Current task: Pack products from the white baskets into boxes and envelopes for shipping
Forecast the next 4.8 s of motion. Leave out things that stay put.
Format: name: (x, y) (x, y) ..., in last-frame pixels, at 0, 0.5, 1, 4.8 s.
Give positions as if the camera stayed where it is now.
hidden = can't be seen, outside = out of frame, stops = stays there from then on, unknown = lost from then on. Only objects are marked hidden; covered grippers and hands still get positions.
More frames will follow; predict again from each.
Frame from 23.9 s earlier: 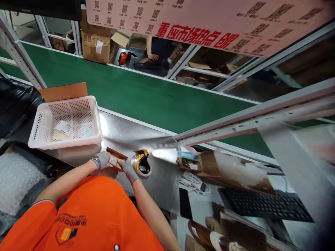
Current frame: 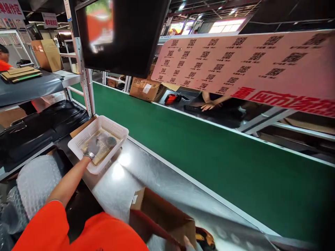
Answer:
open brown cardboard box: hidden hidden (153, 214) (189, 243)

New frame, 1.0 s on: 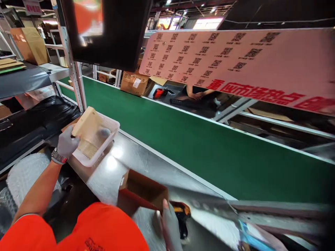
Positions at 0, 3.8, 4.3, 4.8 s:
open brown cardboard box: (142, 195) (169, 212) stops

